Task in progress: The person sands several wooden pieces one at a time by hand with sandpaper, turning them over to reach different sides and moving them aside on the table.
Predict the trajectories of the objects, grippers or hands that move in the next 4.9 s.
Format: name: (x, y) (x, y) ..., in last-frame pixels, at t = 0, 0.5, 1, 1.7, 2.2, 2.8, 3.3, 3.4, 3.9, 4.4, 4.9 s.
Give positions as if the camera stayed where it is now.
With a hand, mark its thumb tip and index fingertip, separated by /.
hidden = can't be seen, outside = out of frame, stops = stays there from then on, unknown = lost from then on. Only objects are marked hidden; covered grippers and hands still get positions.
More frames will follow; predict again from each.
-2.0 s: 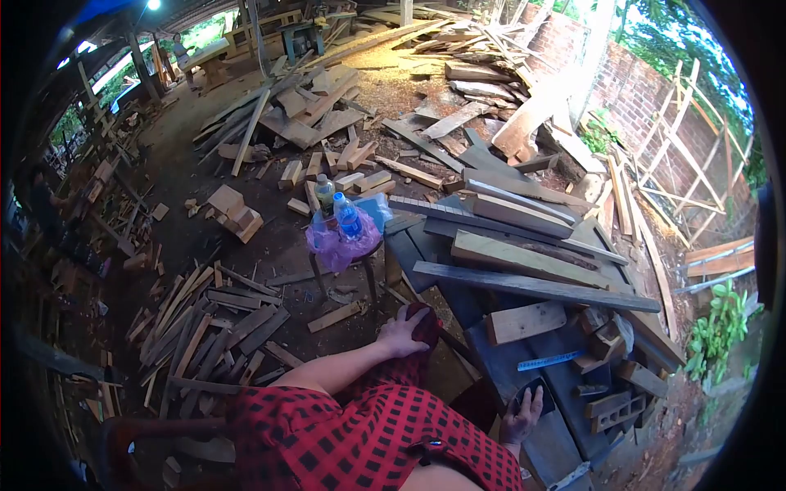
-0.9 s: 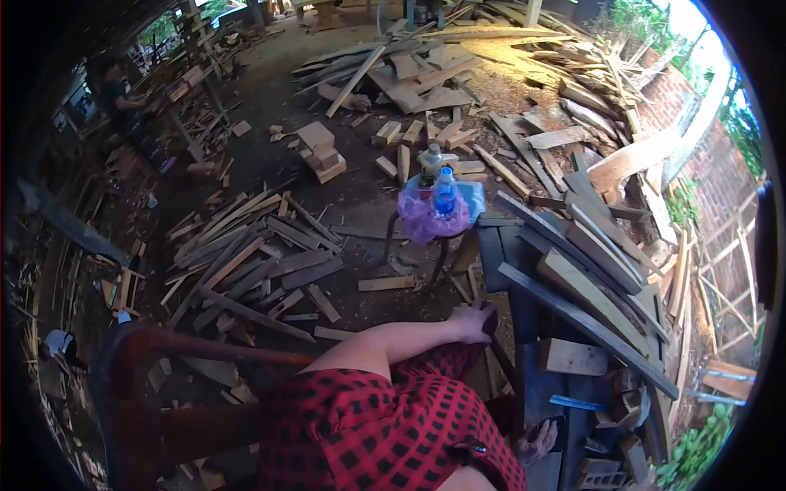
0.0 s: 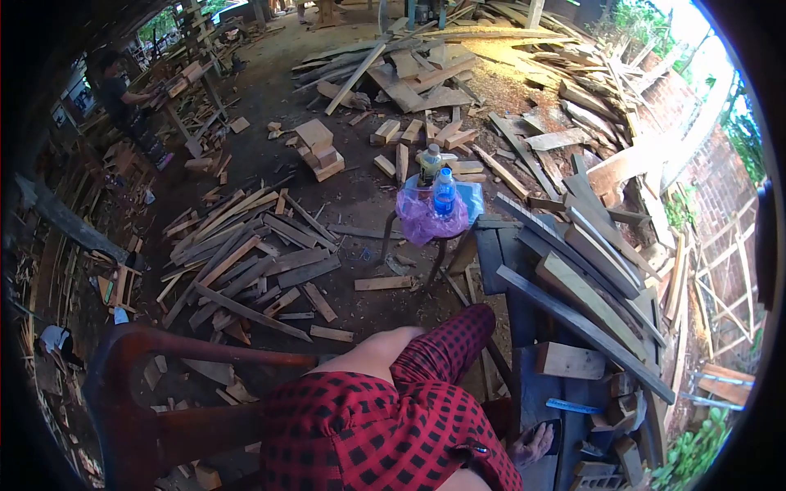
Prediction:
dark sandpaper sheet: (544, 436) (549, 433) (552, 438) (552, 439) (551, 440) (550, 445) (597, 442) (596, 412) (609, 471) (612, 460) (612, 485)
long dark wooden slat with notches at one end: (589, 266) (589, 266) (589, 266) (589, 266) (614, 279) (663, 296) (589, 386) (590, 389) (586, 396) (588, 409) (574, 387)
left hand: (450, 298)/(454, 309) (444, 333)/(445, 342) (469, 271)/(467, 269) (526, 198)/(520, 207) (566, 208)/(571, 215) (501, 147)/(532, 168) (546, 229)/(559, 259) (539, 235)/(550, 264) (533, 245)/(543, 275) (537, 255)/(541, 275) (527, 256)/(537, 274)
right hand: (531, 432)/(546, 425) (532, 432)/(548, 424) (531, 433)/(550, 426) (529, 435)/(550, 427) (529, 435)/(549, 429) (534, 439)/(549, 435) (577, 434)/(599, 429) (572, 408)/(595, 399) (609, 453)/(614, 453) (606, 451)/(613, 447) (619, 465)/(619, 467)

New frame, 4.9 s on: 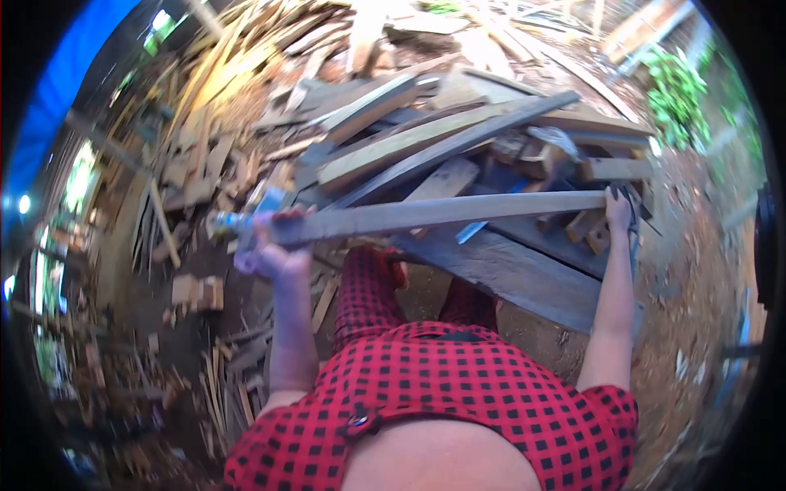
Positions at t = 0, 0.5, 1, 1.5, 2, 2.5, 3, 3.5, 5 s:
dark sandpaper sheet: (626, 204) (301, 233) (540, 194) (437, 211) (609, 212) (507, 210) (634, 226) (410, 201) (616, 218)
long dark wooden slat with notches at one end: (448, 210) (396, 218) (424, 222) (472, 212) (442, 224) (472, 224) (472, 225) (447, 231) (494, 216)
left hand: (253, 220)/(273, 217) (242, 247)/(272, 205) (242, 247)/(281, 216) (235, 231)/(275, 216) (218, 260)/(260, 199) (207, 256)/(239, 192) (209, 251)/(245, 192) (211, 254)/(244, 199) (209, 214)/(241, 197)
right hand: (605, 187)/(610, 187) (287, 271)/(284, 248) (515, 202)/(519, 188) (424, 238)/(422, 214) (591, 198)/(598, 197) (486, 232)/(487, 211) (617, 207)/(622, 213) (379, 234)/(376, 216) (604, 221)/(611, 210)

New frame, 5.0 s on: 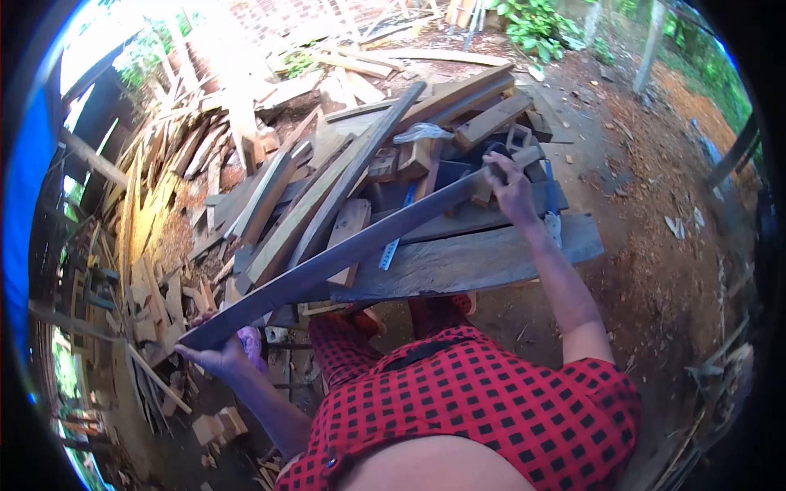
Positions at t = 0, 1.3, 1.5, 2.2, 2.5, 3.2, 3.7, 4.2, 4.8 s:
dark sandpaper sheet: (496, 163) outside (370, 31) (366, 310) (344, 276) (385, 243) (461, 214) (395, 247) (463, 254)
long dark wooden slat with notches at one end: (375, 236) (401, 82) (336, 101) (311, 274) (312, 282) (312, 289) (302, 297) (297, 311) (307, 298)
left hand: (175, 346)/(191, 323) (330, 320)/(357, 305) (316, 321)/(336, 268) (194, 336)/(215, 320) (206, 334)/(227, 322) (208, 331)/(231, 326) (207, 337)/(226, 327) (207, 367)/(227, 352) (208, 341)/(234, 324)
right hand: (486, 174)/(488, 160) outside outside (372, 332)/(365, 321) (360, 313)/(341, 294) (393, 270)/(386, 252) (448, 229)/(448, 213) (404, 272)/(388, 255) (465, 276)/(456, 261)

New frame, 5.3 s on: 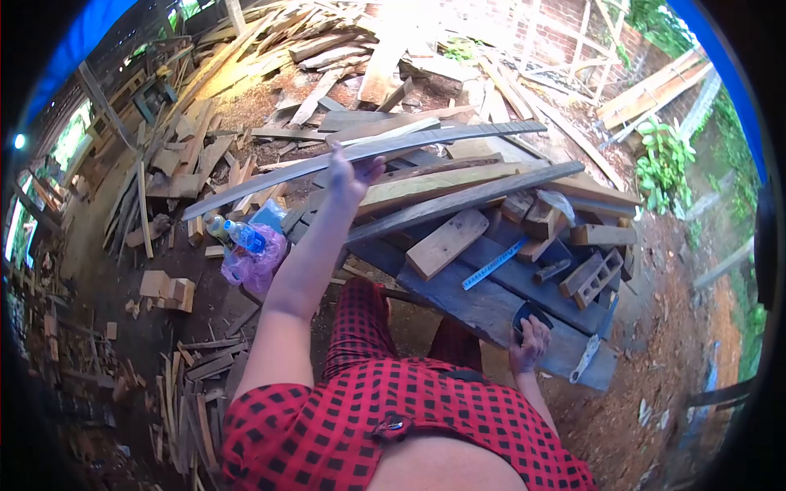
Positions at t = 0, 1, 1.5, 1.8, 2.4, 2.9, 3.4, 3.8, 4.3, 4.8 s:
long dark wooden slat with notches at one end: (362, 151) (384, 168) (404, 158) stops
long plain gray wooden slat: (464, 199) (464, 199) (464, 199) (464, 199) (465, 199) (468, 199) (449, 146) (442, 157) stops
left hand: (332, 142)/(362, 143) (399, 133)/(414, 147) (374, 231)/(380, 231) (347, 263)/(351, 262) (361, 254)/(349, 225) (370, 252)/(354, 236) (352, 188)/(337, 170) (353, 186)/(341, 173) (364, 221)/(351, 189) (366, 194)/(362, 199)

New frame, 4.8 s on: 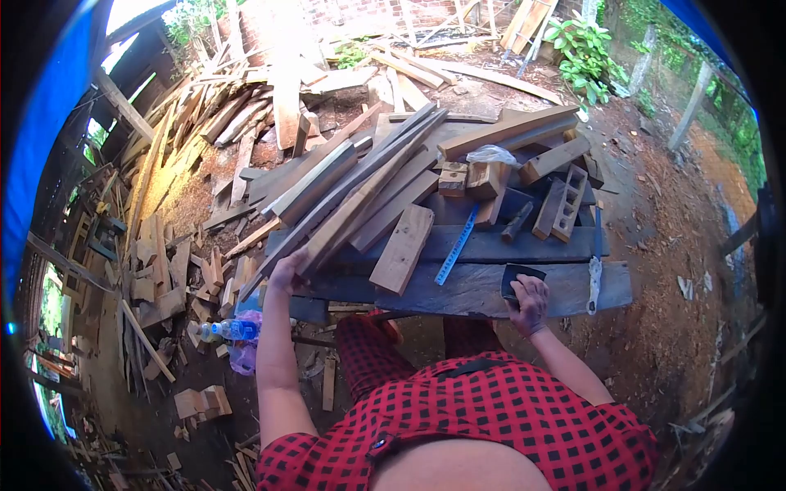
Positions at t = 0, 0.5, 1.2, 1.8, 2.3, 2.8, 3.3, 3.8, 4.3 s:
dark sandpaper sheet: (522, 281) (522, 281) (522, 282) (523, 282) (526, 281) (384, 317) (565, 196) (413, 279) (486, 232)
tapered pale wooden piece: (360, 203) (356, 208) (360, 217) (365, 211) (462, 244) (485, 255) (466, 270) (456, 269) (448, 281)
left hand: (306, 248)/(307, 253) (291, 249)/(304, 259) (318, 269)/(313, 265) (308, 271)/(311, 263) (336, 314)/(326, 289) (373, 346)/(350, 311) (382, 353)/(361, 315) (371, 351)/(352, 314) (378, 357)/(360, 320)

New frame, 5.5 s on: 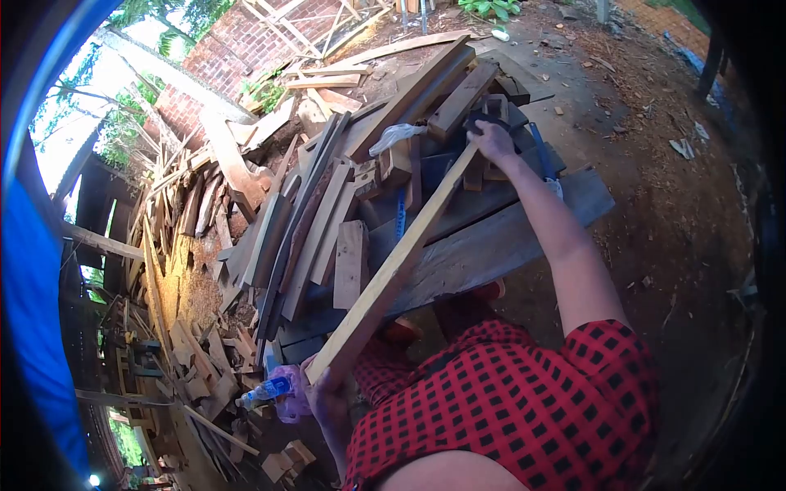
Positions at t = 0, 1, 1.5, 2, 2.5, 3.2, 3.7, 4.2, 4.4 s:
dark sandpaper sheet: (484, 125) (455, 164) (402, 226) (371, 282) (473, 159) (462, 162) (347, 315) (485, 181) (462, 239)
tapered pale wooden piece: (399, 260) (388, 278) (388, 274) (401, 255) (377, 282) (360, 317) (367, 318) (369, 301) (343, 276)
left hand: (326, 374)/(319, 358) (300, 363)/(329, 357) (298, 361)/(326, 356) (304, 360)/(325, 355) (318, 376)/(306, 354) (336, 384)/(307, 358) (347, 386)/(315, 363) (326, 373)/(328, 360) (300, 372)/(306, 360)
right hand: (466, 137)/(473, 127) (440, 186)/(439, 175) (408, 253)/(394, 244) (386, 303)/(366, 292) (451, 180)/(454, 167) (453, 174)/(452, 161) (369, 334)/(350, 328) (478, 188)/(477, 175) (463, 257)/(454, 241)

